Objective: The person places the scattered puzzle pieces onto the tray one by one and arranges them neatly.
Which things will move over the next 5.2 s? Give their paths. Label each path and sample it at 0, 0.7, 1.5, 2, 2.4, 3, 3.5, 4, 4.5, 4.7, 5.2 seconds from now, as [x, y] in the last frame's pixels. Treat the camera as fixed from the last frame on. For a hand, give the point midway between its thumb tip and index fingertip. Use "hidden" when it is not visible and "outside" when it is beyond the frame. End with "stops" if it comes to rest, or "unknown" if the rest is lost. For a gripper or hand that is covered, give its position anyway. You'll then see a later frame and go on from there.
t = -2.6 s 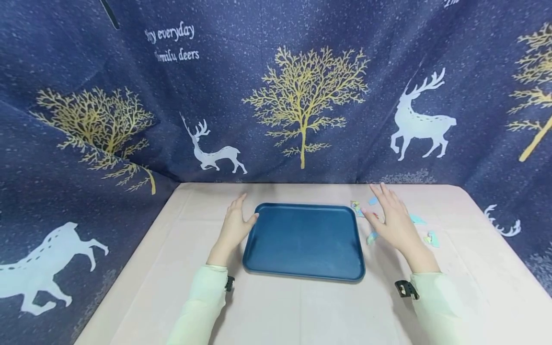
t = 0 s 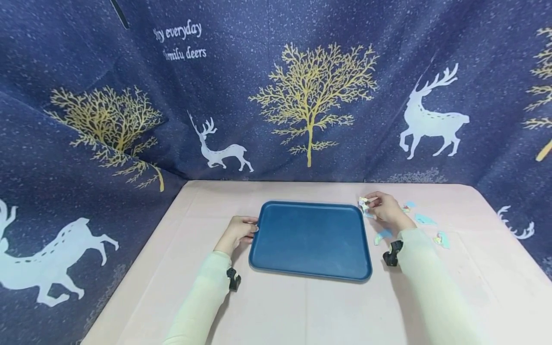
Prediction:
light blue and yellow puzzle piece: [364, 204] [357, 199] [310, 204] [287, 209] [275, 214] [268, 218] stops
right hand: [366, 205] [363, 195] [313, 200] [287, 205] [275, 210] [267, 215] [269, 216] [272, 208] [310, 189] [328, 184] [369, 185]

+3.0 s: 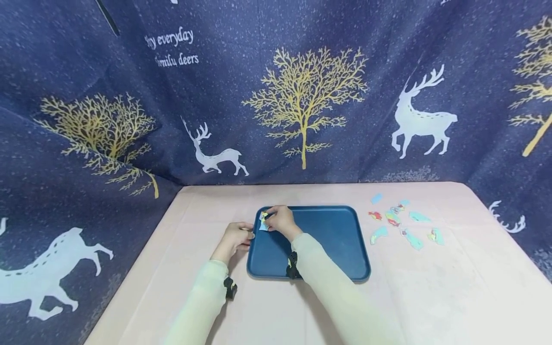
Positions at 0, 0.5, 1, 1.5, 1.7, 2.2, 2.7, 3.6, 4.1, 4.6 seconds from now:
right hand: [263, 218] [265, 219] [268, 211] [305, 191] [323, 185] [363, 185] [379, 203] [377, 214] [376, 214] [376, 209]

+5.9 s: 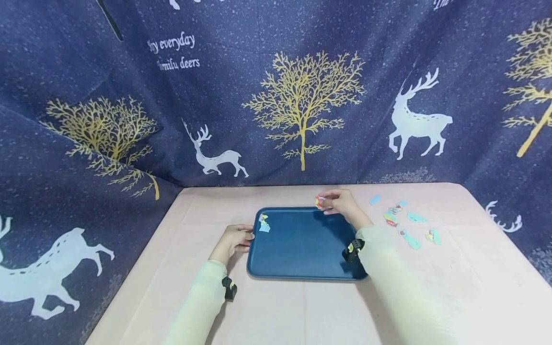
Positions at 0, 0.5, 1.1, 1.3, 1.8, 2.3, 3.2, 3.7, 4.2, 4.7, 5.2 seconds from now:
red puzzle piece: [320, 202] [300, 207] [283, 214] [279, 216] [273, 220] stops
right hand: [320, 199] [298, 204] [282, 212] [278, 214] [273, 217] [274, 219] [276, 215] [291, 199] [317, 188] [351, 190] [383, 199]

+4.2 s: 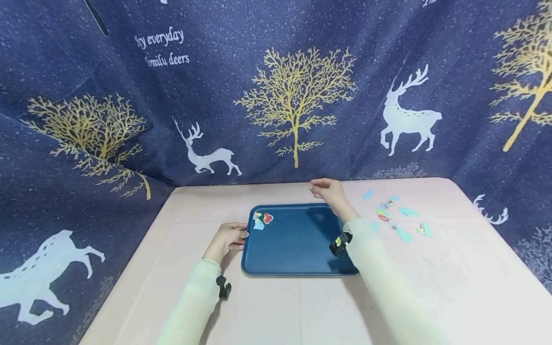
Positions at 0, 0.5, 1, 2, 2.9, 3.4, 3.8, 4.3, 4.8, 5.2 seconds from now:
green, yellow and red puzzle piece: [383, 214] [383, 214] [383, 214] [382, 214] [381, 211] [379, 210] [358, 205] [330, 202] [307, 205] [291, 212]
right hand: [310, 185] [343, 187] [375, 195] [383, 214] [382, 212] [383, 206] [363, 201] [334, 198] [310, 202] [294, 208]

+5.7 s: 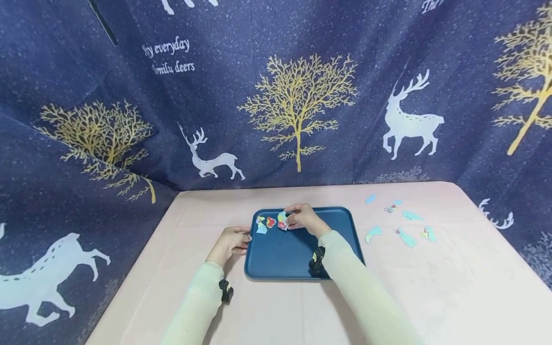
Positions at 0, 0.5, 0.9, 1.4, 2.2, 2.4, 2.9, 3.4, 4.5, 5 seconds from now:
right hand: [284, 216] [282, 218] [283, 218] [282, 218] [318, 199] [332, 198] [374, 202] [403, 221] [406, 237] [407, 236]

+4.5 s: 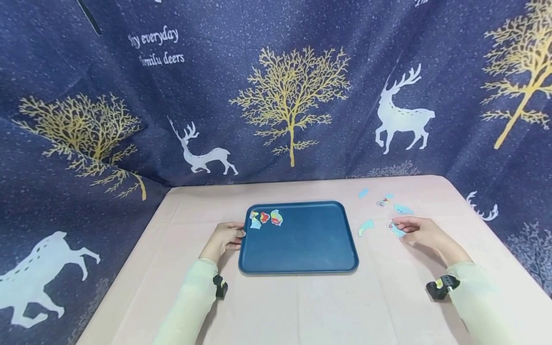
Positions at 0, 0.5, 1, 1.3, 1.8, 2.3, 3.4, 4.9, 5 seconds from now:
light blue puzzle piece with pink detail: [397, 230] [397, 229] [395, 231] [386, 223] [352, 211] [325, 204] [290, 214] stops
right hand: [398, 230] [399, 230] [397, 226] [387, 217] [353, 205] [327, 199] [292, 210] stops

